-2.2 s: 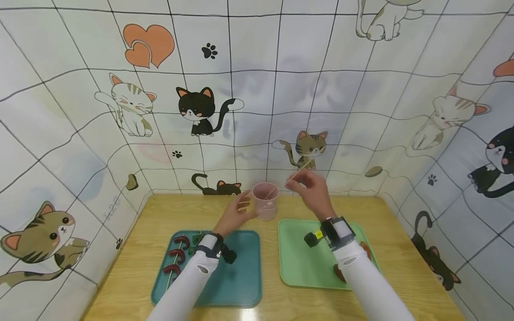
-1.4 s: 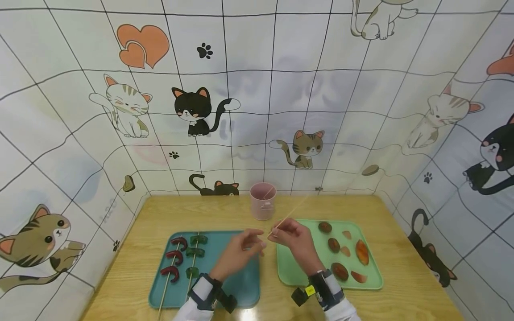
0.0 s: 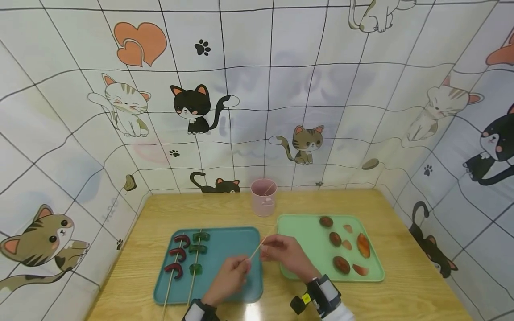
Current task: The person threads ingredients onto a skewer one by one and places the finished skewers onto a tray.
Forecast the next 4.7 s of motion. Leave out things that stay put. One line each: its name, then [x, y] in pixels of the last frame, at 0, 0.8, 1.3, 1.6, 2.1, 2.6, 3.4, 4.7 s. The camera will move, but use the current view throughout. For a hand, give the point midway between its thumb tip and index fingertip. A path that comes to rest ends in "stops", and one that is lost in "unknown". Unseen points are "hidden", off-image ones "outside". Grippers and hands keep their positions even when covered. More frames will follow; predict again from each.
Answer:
bamboo skewer: [262, 243] [252, 244] [252, 247] [252, 245] [251, 246] [251, 246] [258, 250] [264, 251]
brown mushroom cap: [326, 221] [325, 221] [325, 221] [324, 220] [324, 220] [320, 215] [301, 217] [290, 221]
left hand: [252, 269] [241, 270] [240, 274] [238, 274] [237, 275] [238, 275] [244, 276] [248, 281]
right hand: [266, 246] [317, 214] [326, 219] [327, 220] [326, 221] [319, 216] [305, 215] [296, 220]

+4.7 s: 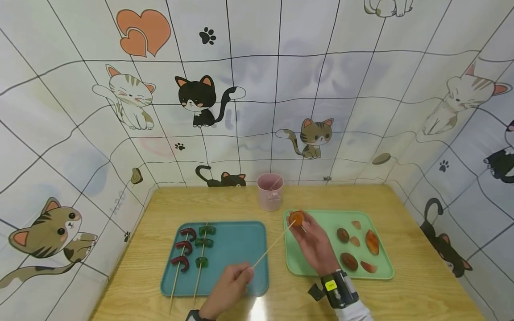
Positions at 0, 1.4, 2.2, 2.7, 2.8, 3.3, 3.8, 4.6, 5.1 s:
bamboo skewer: [271, 247] [270, 248] [273, 248] [270, 248] [270, 246] [268, 246] [264, 242] [259, 239] [259, 239]
brown mushroom cap: [297, 218] [292, 223] [285, 234] [267, 250] [265, 250] [262, 250] [257, 250] [251, 250] [251, 249]
left hand: [254, 277] [252, 277] [257, 278] [260, 274] [260, 272] [256, 271] [251, 269] [245, 269] [245, 269]
right hand: [304, 216] [297, 220] [287, 232] [272, 245] [267, 248] [264, 249] [278, 241] [332, 228] [341, 235]

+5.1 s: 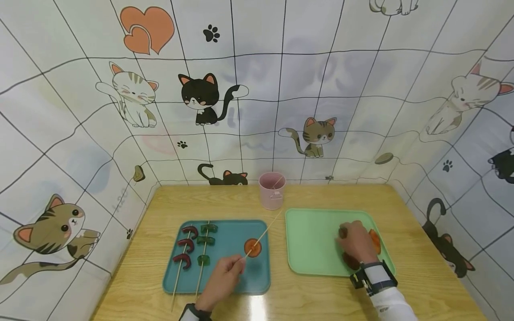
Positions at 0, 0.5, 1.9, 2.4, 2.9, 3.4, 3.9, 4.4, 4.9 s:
bamboo skewer: [261, 237] [262, 237] [264, 243] [272, 249] [278, 248] [279, 248] [278, 249] [279, 246] [275, 247]
brown mushroom cap: [253, 248] [254, 248] [257, 251] [265, 256] [268, 258] [269, 258] [269, 258] [270, 254] [267, 254]
brown mushroom cap: [343, 233] [342, 231] [323, 221] [316, 217] [312, 216] [309, 218] [307, 220] [291, 229] [283, 238]
left hand: [247, 267] [247, 267] [251, 271] [256, 275] stops
right hand: [343, 234] [342, 234] [322, 222] [321, 214] [315, 213] [312, 215] [310, 218] [297, 231] [287, 238]

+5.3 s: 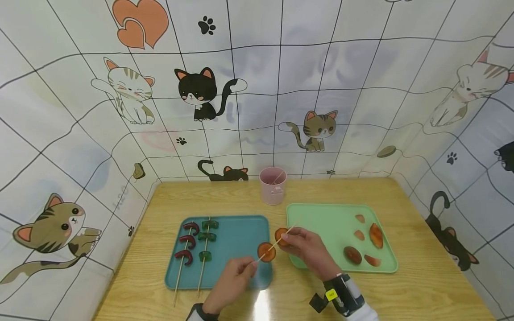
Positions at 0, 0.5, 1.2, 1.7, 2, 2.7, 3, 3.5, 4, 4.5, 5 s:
bamboo skewer: [274, 244] [271, 242] [259, 239] [254, 235] [254, 234] [254, 235] [255, 236] [263, 238] [274, 245] stops
brown mushroom cap: [267, 251] [263, 250] [252, 245] [248, 241] [247, 240] [247, 241] [250, 242] [256, 245] [266, 253] stops
brown mushroom cap: [282, 236] [279, 236] [269, 230] [264, 226] [263, 225] [262, 226] [264, 227] [273, 229] [284, 237] stops
brown mushroom cap: [353, 255] [353, 255] [352, 255] [352, 255] [351, 254] [343, 245] [341, 239] [333, 223] [316, 218] [306, 219] [306, 219]
left hand: [258, 271] [254, 269] [246, 264] [243, 260] [242, 260] [242, 261] [244, 261] [249, 264] [256, 272] stops
right hand: [286, 236] [295, 231] [330, 233] [351, 250] [351, 256] [343, 243] [343, 232] [336, 219] [320, 214] [311, 215] [310, 215]

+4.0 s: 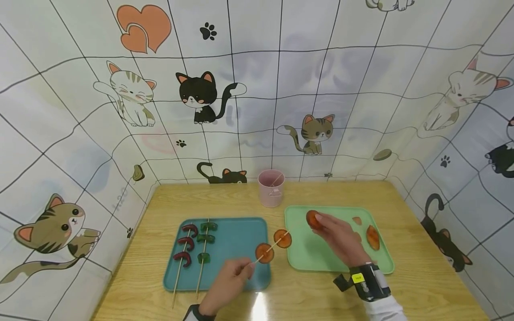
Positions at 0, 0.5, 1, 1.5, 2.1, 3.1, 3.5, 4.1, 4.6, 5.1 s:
bamboo skewer: [273, 246] [271, 246] [274, 246] [276, 245] [276, 246] [257, 237] [234, 237] [215, 246] [213, 246] [217, 250]
brown mushroom cap: [264, 253] [266, 256] [266, 255] [267, 255] [267, 257] [255, 246] [234, 245] [220, 253] stops
brown mushroom cap: [283, 238] [285, 241] [284, 241] [285, 241] [283, 245] [264, 232] [239, 231] [224, 240] stops
brown mushroom cap: [314, 219] [305, 220] [304, 220] [300, 224] [293, 233] [274, 217] [244, 215] [226, 225] stops
left hand: [255, 272] [257, 274] [257, 274] [258, 274] [258, 275] [252, 263] [236, 262] [224, 269] [223, 269] [222, 276]
right hand: [318, 215] [309, 216] [308, 217] [304, 220] [297, 228] [289, 224] [277, 239] [270, 248] stops

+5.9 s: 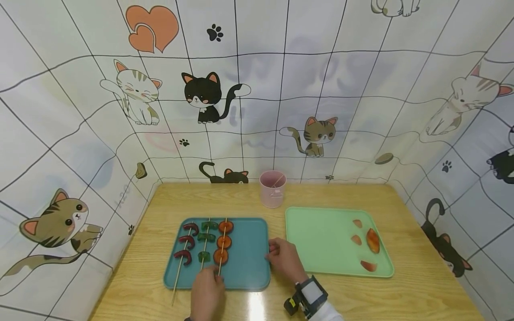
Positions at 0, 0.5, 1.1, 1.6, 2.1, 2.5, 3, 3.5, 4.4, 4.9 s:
bamboo skewer: [222, 250] [222, 263] stops
bamboo skewer: [279, 179] [279, 179] [279, 179] [279, 179] [280, 181] [279, 182] [279, 180] [284, 172] [316, 178] [304, 208]
left hand: [222, 275] [222, 264] [243, 218] [260, 192] [271, 185] [272, 185] [270, 186] [270, 186] [268, 206] [274, 229]
right hand: [270, 250] [273, 243] [288, 206] [287, 188] [277, 186] [276, 187] [278, 182] [287, 167] [313, 184] [300, 214]

